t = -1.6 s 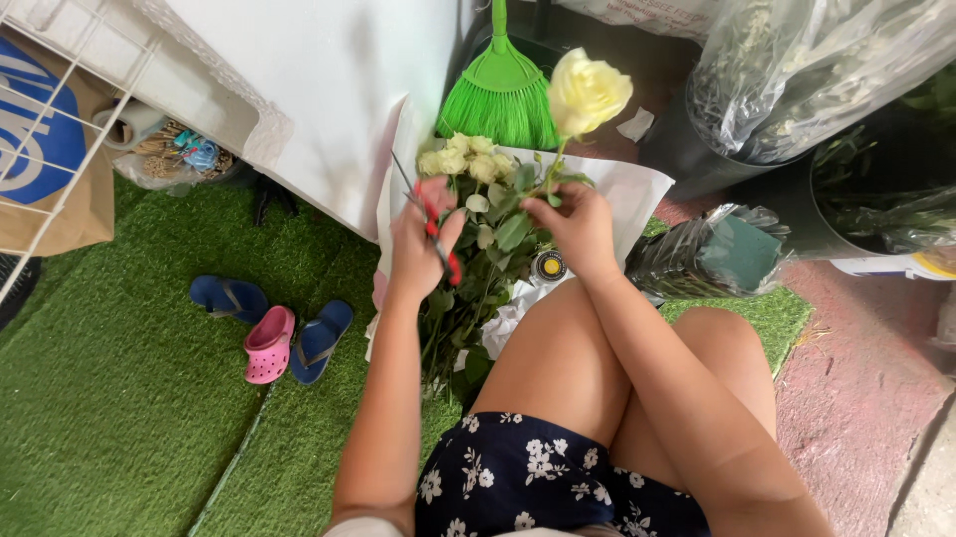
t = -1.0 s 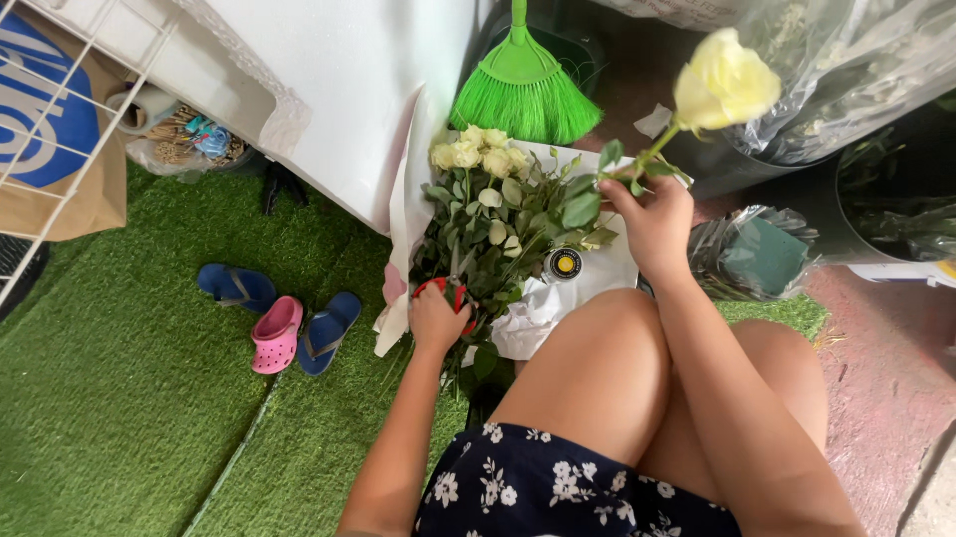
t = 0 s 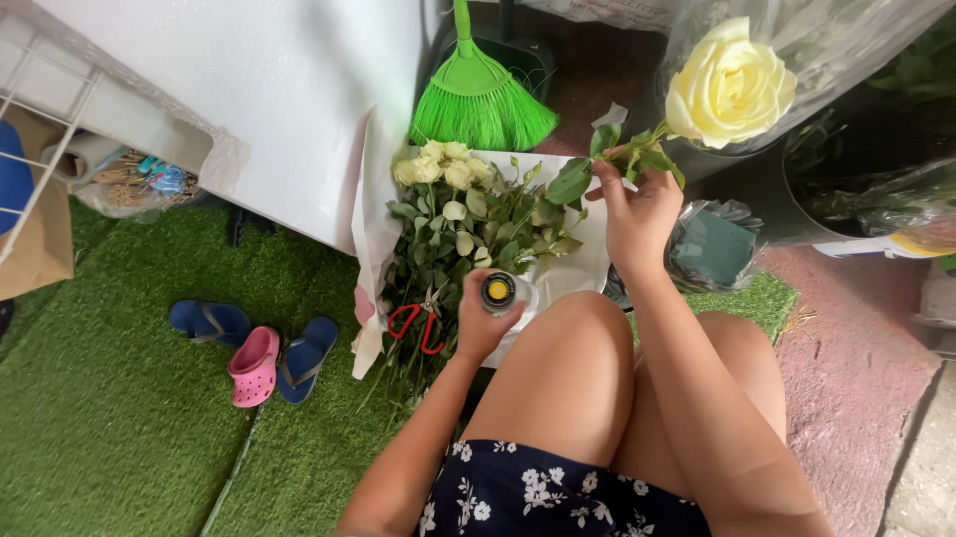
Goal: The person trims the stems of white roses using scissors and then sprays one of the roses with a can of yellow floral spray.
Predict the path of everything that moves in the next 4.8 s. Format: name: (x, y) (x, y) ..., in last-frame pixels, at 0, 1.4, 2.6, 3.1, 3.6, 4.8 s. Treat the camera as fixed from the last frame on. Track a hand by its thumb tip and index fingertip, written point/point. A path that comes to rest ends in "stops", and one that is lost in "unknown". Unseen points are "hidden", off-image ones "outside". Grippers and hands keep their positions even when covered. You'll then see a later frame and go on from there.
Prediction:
long-stemmed yellow rose: (724, 92) (560, 122) (530, 164) (515, 177) (496, 183) (490, 197)
white floral spray can: (497, 292) (404, 351) (399, 364) (460, 434) (397, 327) (376, 301)
clear plastic spray can cap: (497, 289) (396, 286) hidden (360, 336) hidden hidden
left hand: (525, 307)/(492, 274) (396, 279)/(361, 293) (315, 292)/(383, 255) (456, 381)/(451, 288) (451, 298)/(433, 240) (425, 270)/(439, 209)
right hand: (602, 165)/(609, 157) (527, 211)/(535, 202) (505, 233)/(516, 219) (496, 236)/(515, 225) (497, 240)/(514, 232) (503, 241)/(512, 230)

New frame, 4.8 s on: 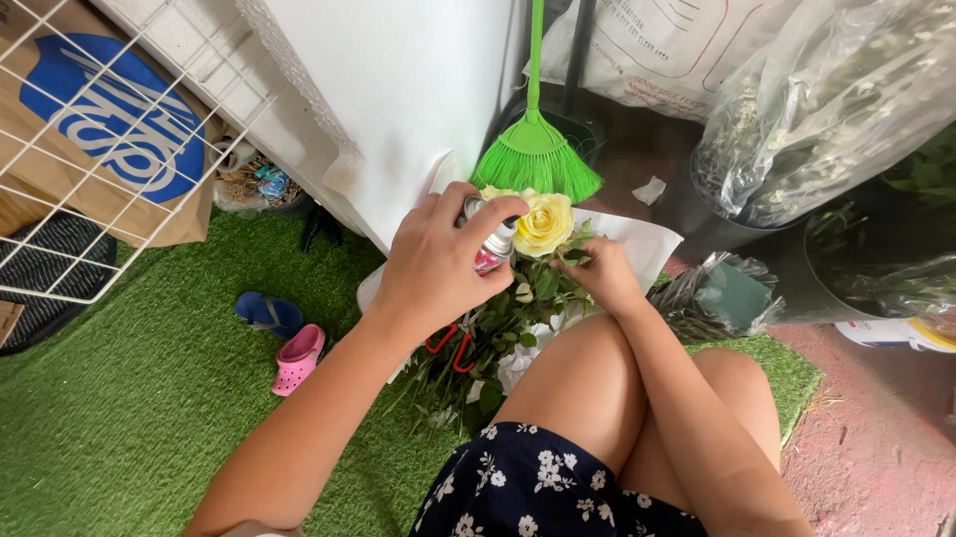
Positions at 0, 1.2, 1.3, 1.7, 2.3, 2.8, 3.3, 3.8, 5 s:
long-stemmed yellow rose: (544, 225) (544, 219) (549, 217) (545, 217) (559, 227) (557, 202) (608, 178) (627, 176) (609, 214)
white floral spray can: (475, 249) (470, 243) (469, 243) (463, 247) (459, 245) (447, 263) (493, 221) (548, 209) (521, 225)
left hand: (498, 253)/(522, 201) (495, 242)/(526, 190) (504, 241)/(539, 191) (484, 248)/(516, 199) (525, 243)/(566, 191) (505, 258)/(548, 215) (523, 222)/(546, 178) (580, 211)/(602, 160) (548, 237)/(562, 178)
right hand: (549, 263)/(558, 255) (547, 262)/(559, 255) (545, 262)/(558, 258) (548, 262)/(562, 259) (546, 263)/(560, 256) (545, 261)/(557, 252) (549, 251)/(556, 246) (545, 259)/(549, 250) (532, 281)/(529, 270)

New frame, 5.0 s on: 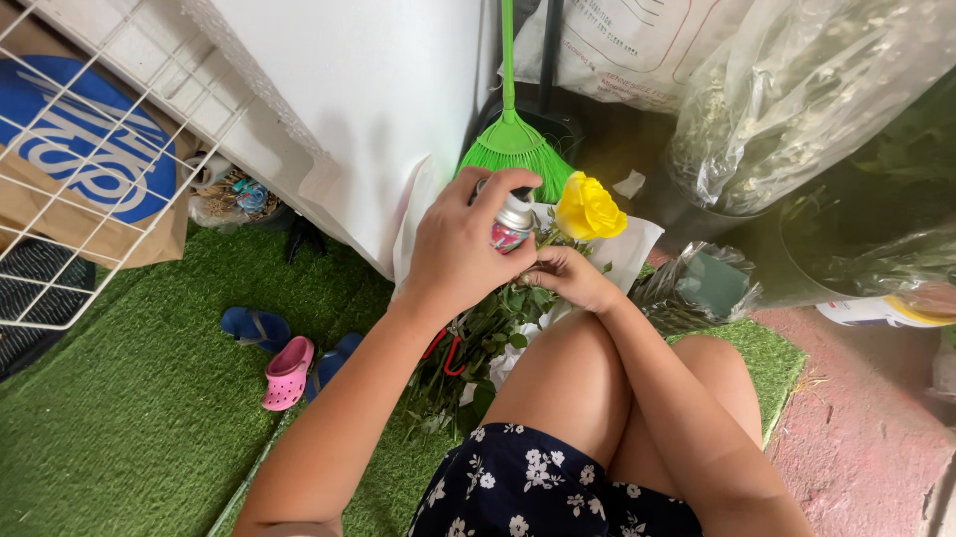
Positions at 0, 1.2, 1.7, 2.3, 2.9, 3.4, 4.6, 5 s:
long-stemmed yellow rose: (587, 210) (479, 185) (477, 193) (469, 200) (468, 215) (464, 212) (493, 201) (613, 258)
white floral spray can: (497, 227) (399, 249) (401, 230) (419, 241) (365, 243) (357, 240) (414, 256) (390, 329)
left hand: (525, 237)/(534, 178) (453, 228)/(468, 189) (455, 213)/(468, 170) (439, 237)/(447, 193) (438, 234)/(466, 193) (436, 226)/(459, 183) (436, 237)/(404, 196) (418, 320)/(332, 287)
right hand: (516, 281)/(512, 271) (532, 258)/(533, 249) (533, 264)/(533, 253) (536, 267)/(534, 255) (542, 266)/(540, 256) (539, 267)/(538, 257) (539, 262)/(542, 247) (566, 282)/(562, 264)

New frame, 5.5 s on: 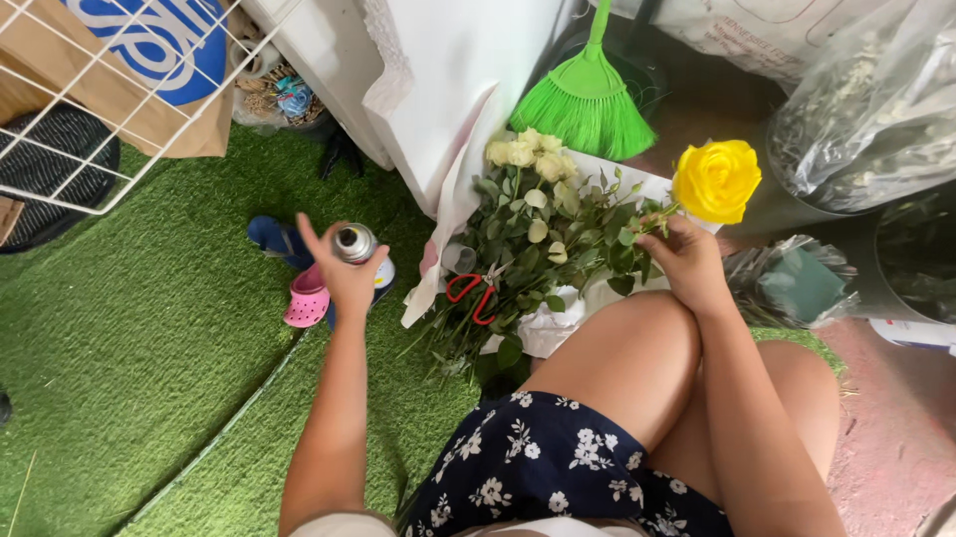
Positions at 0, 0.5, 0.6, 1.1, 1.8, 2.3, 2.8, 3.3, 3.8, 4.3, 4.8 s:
long-stemmed yellow rose: (714, 183) (715, 210) (725, 208) (749, 173) (770, 99) (723, 100) (738, 92) (699, 90) (704, 99) (705, 96) (744, 87)
red-handled scissors: (480, 288) (480, 288) (480, 288) (477, 286) (485, 294) (469, 300) (564, 254) (566, 253) (568, 258) (567, 256) (554, 278)
white floral spray can: (360, 254) (407, 262) stops
left hand: (388, 252)/(301, 216) (429, 265)/(373, 235) (429, 265)/(374, 234) (475, 296)/(457, 282) (486, 309)/(470, 302) (475, 318)/(467, 307) (578, 279)/(570, 258) (575, 274)/(565, 249) (578, 275)/(569, 261) (577, 276)/(566, 253) (552, 298)/(547, 288)
right hand: (640, 240)/(649, 234) (646, 251)/(657, 233) (644, 247)/(655, 234) (652, 225)/(661, 214) (677, 195)/(687, 183) (658, 196)/(666, 183) (665, 192)/(672, 179) (654, 192)/(663, 179) (650, 196)/(660, 182) (652, 197)/(661, 183) (666, 189)/(675, 179)

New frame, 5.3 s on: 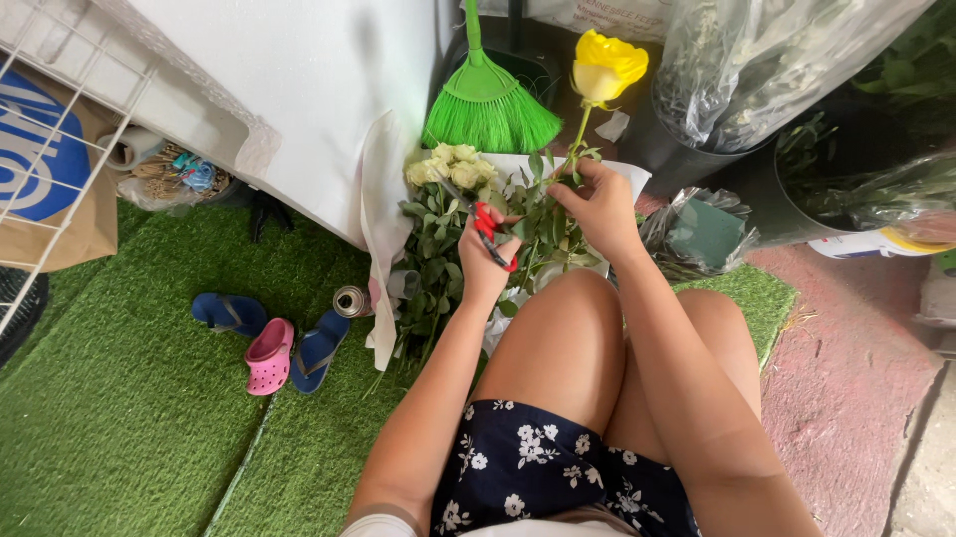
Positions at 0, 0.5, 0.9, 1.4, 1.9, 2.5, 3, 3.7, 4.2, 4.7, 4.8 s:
long-stemmed yellow rose: (606, 72) (631, 74) (652, 136) (834, 128) (657, 23) (832, 142) (678, 65) (553, 110) (476, 141) (897, 164) (837, 165)
red-handled scissors: (482, 222) (485, 251) (555, 144) (739, 113) (557, 70) (716, 109) (500, 247) (503, 254) (478, 291) (691, 174) (704, 182)
left hand: (523, 228)/(497, 223) (521, 263)/(493, 242) (634, 172)/(588, 153) (824, 163)/(779, 137) (680, 94)/(618, 73) (820, 171)/(771, 137) (515, 258)/(503, 247) (516, 272)/(504, 263) (479, 302)/(477, 290) (747, 214)/(726, 177) (755, 217)/(737, 182)
right hand: (556, 187)/(559, 176) (578, 180)/(583, 166) (628, 194)/(630, 172) (771, 209)/(818, 176) (625, 235)/(659, 187) (714, 231)/(728, 219) (604, 189)/(607, 185) (538, 212)/(546, 206) (523, 227)/(528, 230) (767, 212)/(776, 206) (753, 211)/(762, 206)

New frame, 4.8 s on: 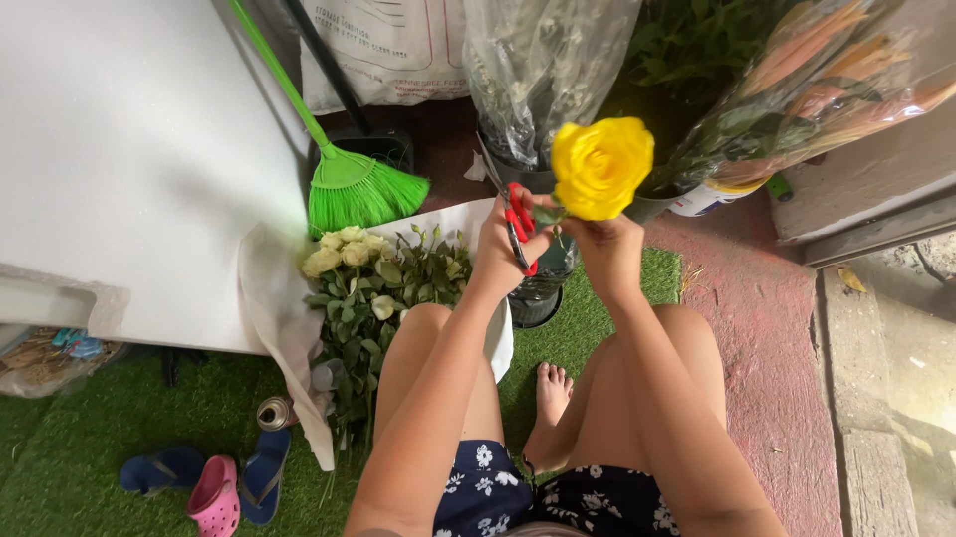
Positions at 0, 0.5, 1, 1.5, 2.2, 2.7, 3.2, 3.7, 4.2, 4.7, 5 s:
long-stemmed yellow rose: (600, 169) (579, 188) (573, 186) (586, 194) (579, 181) (591, 187) (583, 192) (569, 196) (577, 206) (590, 204) (602, 213)
red-handled scissors: (511, 213) (516, 219) (515, 218) (518, 219) (516, 216) (524, 219) (528, 224) (527, 232) (527, 232) (368, 245) (358, 337)
left hand: (560, 228)/(536, 205) (552, 227)/(532, 210) (547, 230)/(531, 209) (552, 226)/(535, 210) (557, 224)/(535, 208) (563, 227)/(541, 211) (561, 230)/(540, 219) (553, 234)/(537, 222) (554, 235)/(538, 218) (399, 239)/(382, 226) (383, 343)/(371, 342)
right hand: (563, 221)/(566, 216) (569, 236)/(562, 231) (567, 237)/(559, 221) (575, 232)/(573, 237) (565, 233)/(561, 215) (571, 240)/(568, 225) (567, 243)/(564, 228) (561, 242)/(564, 242) (559, 238)/(573, 240) (557, 263)/(588, 232) (496, 319)/(520, 325)

